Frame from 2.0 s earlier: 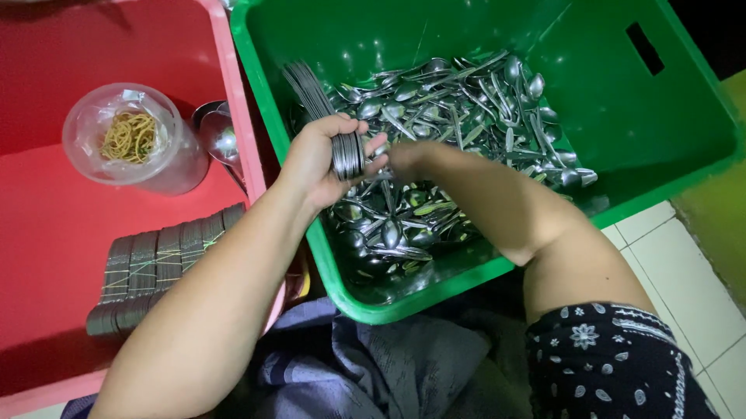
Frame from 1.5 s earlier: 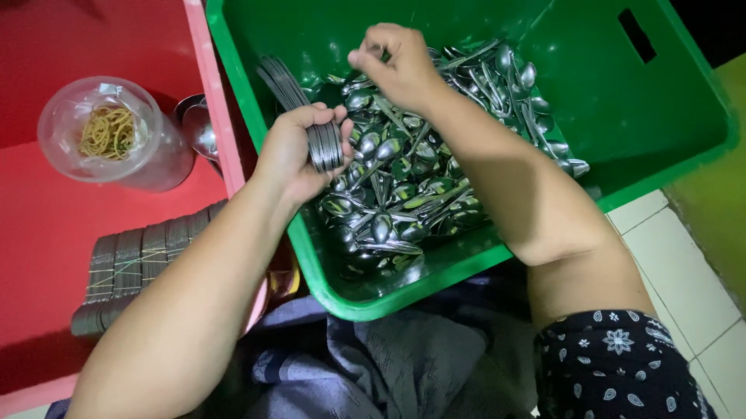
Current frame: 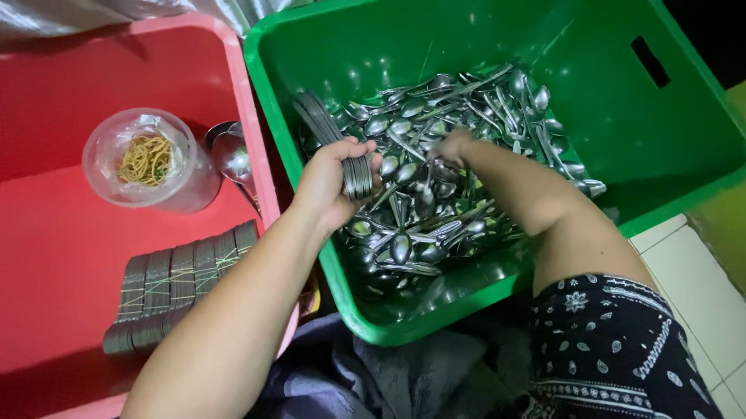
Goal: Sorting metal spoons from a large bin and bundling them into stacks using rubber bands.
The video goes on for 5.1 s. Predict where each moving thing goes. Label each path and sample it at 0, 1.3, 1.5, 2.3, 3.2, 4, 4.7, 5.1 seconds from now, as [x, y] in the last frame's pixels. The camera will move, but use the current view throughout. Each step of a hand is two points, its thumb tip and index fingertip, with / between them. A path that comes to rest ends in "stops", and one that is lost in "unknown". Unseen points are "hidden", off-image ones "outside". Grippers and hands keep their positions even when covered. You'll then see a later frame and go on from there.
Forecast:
small bunch of metal spoons: hidden hidden hidden [395, 92] [387, 122] hidden hidden [436, 43]
left hand: [361, 148]/[351, 138] [359, 148]/[352, 137] [361, 147]/[353, 138] [357, 148]/[352, 136] [364, 148]/[353, 139] [363, 150]/[353, 138] [366, 147]/[357, 142] [368, 149]/[373, 138]
right hand: [450, 163]/[458, 156] [372, 242]/[375, 230] [369, 239]/[373, 233] [385, 93]/[393, 98] [378, 141]/[382, 135] [369, 177]/[365, 168] [353, 165]/[369, 173] [416, 57]/[418, 50]

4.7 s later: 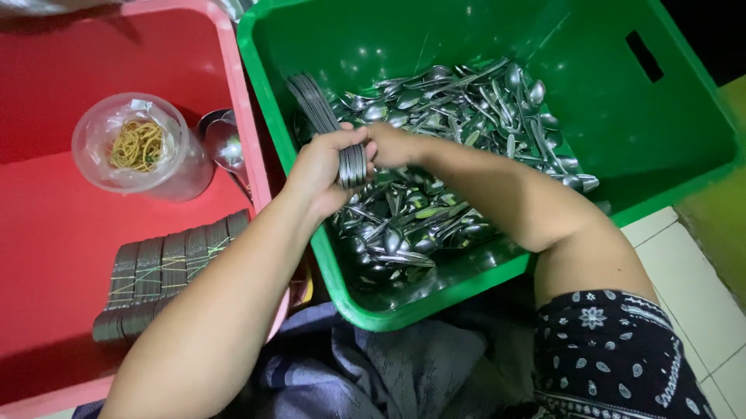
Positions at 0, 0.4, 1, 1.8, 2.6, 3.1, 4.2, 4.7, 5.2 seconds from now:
stack of nested metal spoons: [336, 133] [347, 133] [376, 147] [380, 121] [328, 129] [338, 133] stops
small bunch of metal spoons: hidden [434, 24] [410, 141] [408, 132] hidden hidden hidden hidden hidden
left hand: [361, 133]/[352, 128] [363, 136]/[368, 124] [373, 163]/[400, 146] [395, 192]/[396, 136] [346, 114]/[352, 113] [363, 127]/[361, 115] [352, 136]/[346, 115] [351, 134]/[348, 117] [359, 132]/[354, 114]
right hand: [348, 152]/[365, 160] [413, 38]/[415, 31] [395, 179]/[403, 169] [419, 56]/[405, 71] [383, 138]/[387, 136] [379, 227]/[387, 218] [406, 104]/[397, 106] [412, 74]/[405, 95] [383, 178]/[388, 173]

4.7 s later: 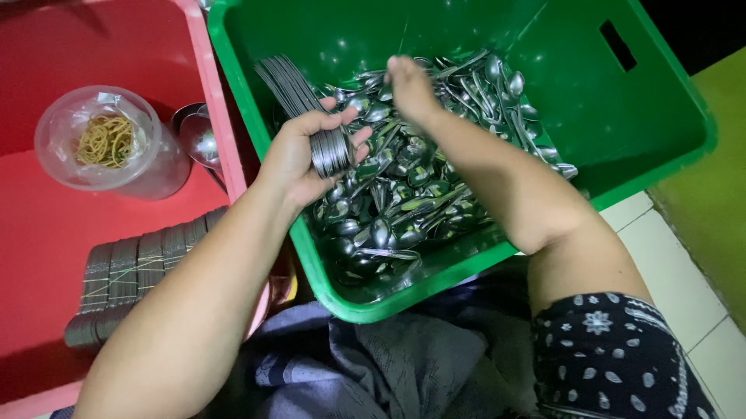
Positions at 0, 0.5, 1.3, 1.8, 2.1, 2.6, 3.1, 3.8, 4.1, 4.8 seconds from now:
right hand: [395, 58]/[388, 81] [370, 169]/[375, 163] [385, 153]/[400, 148] [348, 157]/[352, 148] [354, 141]/[350, 133] [355, 174]/[352, 166] [365, 169]/[367, 163] [364, 147]/[370, 152] [359, 152]/[363, 159] [369, 83]/[372, 92]

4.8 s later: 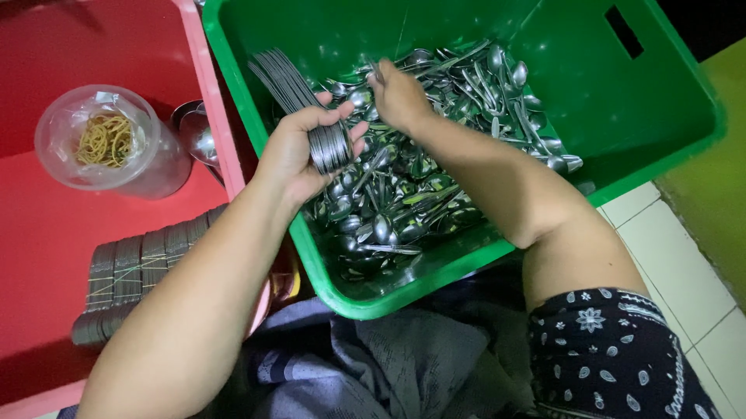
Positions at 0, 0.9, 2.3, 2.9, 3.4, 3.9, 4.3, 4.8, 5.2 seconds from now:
stack of nested metal spoons: [310, 113] [321, 114] [318, 111] [323, 116] [326, 112] [330, 106] [351, 101] [371, 95] [383, 97]
small bunch of metal spoons: [378, 76] hidden [394, 79] hidden hidden [421, 56] [394, 86] hidden hidden
left hand: [330, 119]/[325, 98] [345, 115]/[339, 97] [339, 117]/[332, 95] [347, 115]/[342, 97] [352, 106]/[342, 95] [357, 126]/[349, 96] [380, 146]/[366, 108] [414, 150]/[389, 110] [418, 156]/[408, 113]
right hand: [373, 77]/[376, 87] [369, 170]/[368, 163] [377, 92]/[377, 94] [354, 80]/[353, 118] [342, 105]/[346, 101] [405, 11]/[397, 16] [374, 40]/[372, 43] [355, 45]/[359, 34] [369, 23]/[363, 14]

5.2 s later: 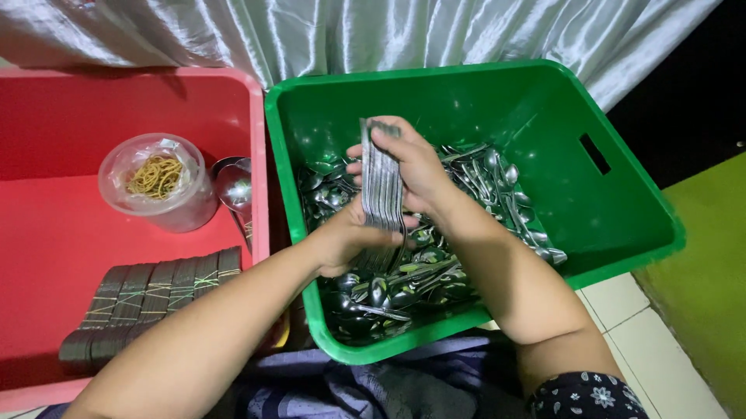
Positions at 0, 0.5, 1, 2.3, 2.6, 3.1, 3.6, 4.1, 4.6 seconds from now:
stack of nested metal spoons: [381, 189] [395, 195] [376, 172] stops
left hand: [404, 243]/[400, 206] [402, 270]/[409, 217] [396, 238]/[397, 181] [395, 236]/[397, 181] [395, 237]/[397, 181] [395, 236]/[396, 177] [393, 234]/[394, 173] stops
right hand: [377, 130]/[375, 121] [397, 117]/[390, 126] [404, 117]/[392, 110] [399, 135]/[403, 103] [398, 133]/[400, 102] [399, 133]/[404, 104] [401, 136]/[403, 102] [404, 138]/[400, 107] [387, 143]/[388, 132]

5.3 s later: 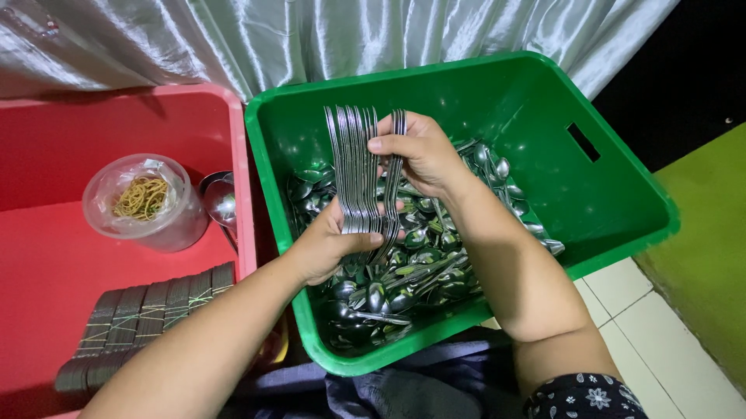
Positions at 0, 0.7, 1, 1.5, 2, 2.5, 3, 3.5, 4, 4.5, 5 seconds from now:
stack of nested metal spoons: [365, 178] [365, 179] [365, 179] [366, 178] [368, 180] [369, 181] [370, 183] [374, 188] stops
left hand: [386, 238]/[378, 187] [384, 238]/[380, 174] [384, 236]/[380, 175] [383, 239]/[374, 173] [383, 235]/[378, 172] [382, 238]/[375, 174] [382, 230]/[377, 174] [382, 234]/[375, 176] [381, 227]/[376, 175] [383, 231]/[379, 180] [383, 228]/[381, 180]
right hand: [371, 144]/[375, 135] [367, 148]/[369, 134] [369, 148]/[371, 133] [379, 147]/[379, 129] [370, 150]/[372, 136] [376, 150]/[378, 133] [367, 148]/[372, 128] [363, 150]/[368, 132] [363, 149]/[371, 137] [362, 159]/[375, 137] [365, 157]/[377, 136]

